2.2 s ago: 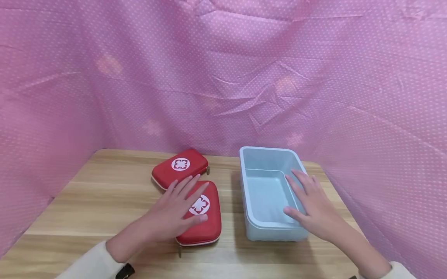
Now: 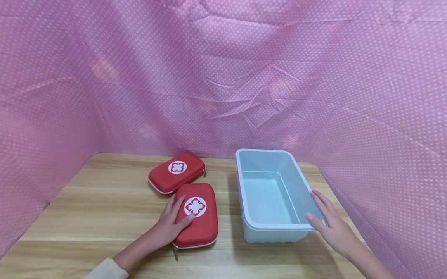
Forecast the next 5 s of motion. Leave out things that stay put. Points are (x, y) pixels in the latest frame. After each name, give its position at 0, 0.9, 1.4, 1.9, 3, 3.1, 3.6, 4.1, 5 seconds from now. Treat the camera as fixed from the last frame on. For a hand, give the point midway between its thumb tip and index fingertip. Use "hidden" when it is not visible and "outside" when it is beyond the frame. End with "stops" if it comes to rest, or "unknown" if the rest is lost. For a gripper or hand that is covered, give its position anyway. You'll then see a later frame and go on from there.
red first aid case: (195, 215) (197, 214) (199, 214) (199, 213) (202, 216) (202, 217) (202, 217) (199, 213) (194, 202)
left hand: (186, 204) (192, 206) (194, 205) (193, 203) (194, 203) (194, 203) (195, 205) (190, 202) (185, 192)

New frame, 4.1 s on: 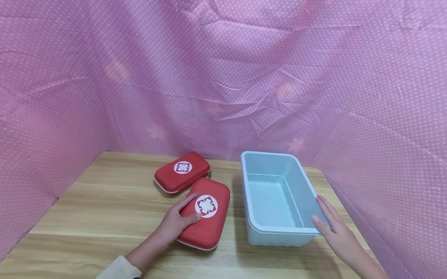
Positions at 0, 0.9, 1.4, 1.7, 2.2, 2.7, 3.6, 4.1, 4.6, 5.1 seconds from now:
red first aid case: (205, 213) (200, 203) (200, 191) (202, 184) (215, 175) (233, 172) (255, 174) (269, 173) (272, 176) (274, 177)
left hand: (196, 202) (191, 192) (190, 182) (191, 175) (204, 166) (222, 162) (244, 162) (258, 162) (261, 164) (264, 165)

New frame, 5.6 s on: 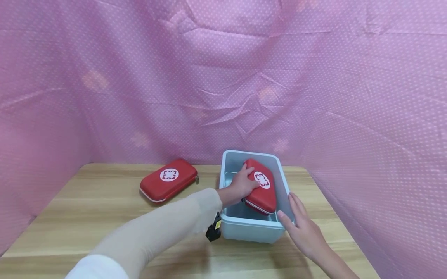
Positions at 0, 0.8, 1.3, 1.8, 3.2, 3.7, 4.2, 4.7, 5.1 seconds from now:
red first aid case: (261, 186) (259, 190) (258, 197) (252, 199) stops
left hand: (253, 173) (254, 179) (252, 183) (258, 181) (231, 167) (197, 160) (171, 163) (155, 164) (150, 165)

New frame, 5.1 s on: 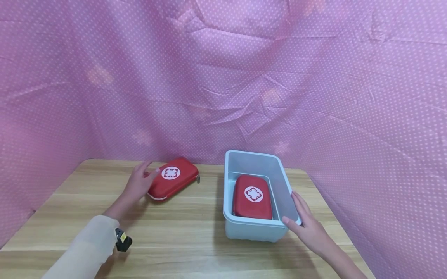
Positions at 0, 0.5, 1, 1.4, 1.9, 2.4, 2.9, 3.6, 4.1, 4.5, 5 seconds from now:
red first aid case: (170, 177) (171, 178) (172, 178) (172, 178) (172, 178) (173, 180) (174, 182) (174, 184) stops
left hand: (153, 163) (153, 162) (156, 165) (160, 171) (161, 171) (164, 171) (168, 173) stops

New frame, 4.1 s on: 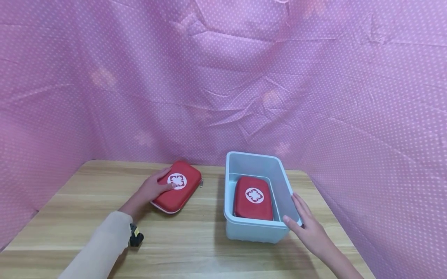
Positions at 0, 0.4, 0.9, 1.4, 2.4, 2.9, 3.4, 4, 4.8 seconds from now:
red first aid case: (177, 186) (177, 186) (179, 185) (185, 179) (204, 167) (221, 167) (241, 170) (250, 171) (258, 182)
left hand: (170, 175) (171, 177) (172, 175) (178, 169) (195, 157) (211, 157) (231, 160) (241, 159) (249, 168)

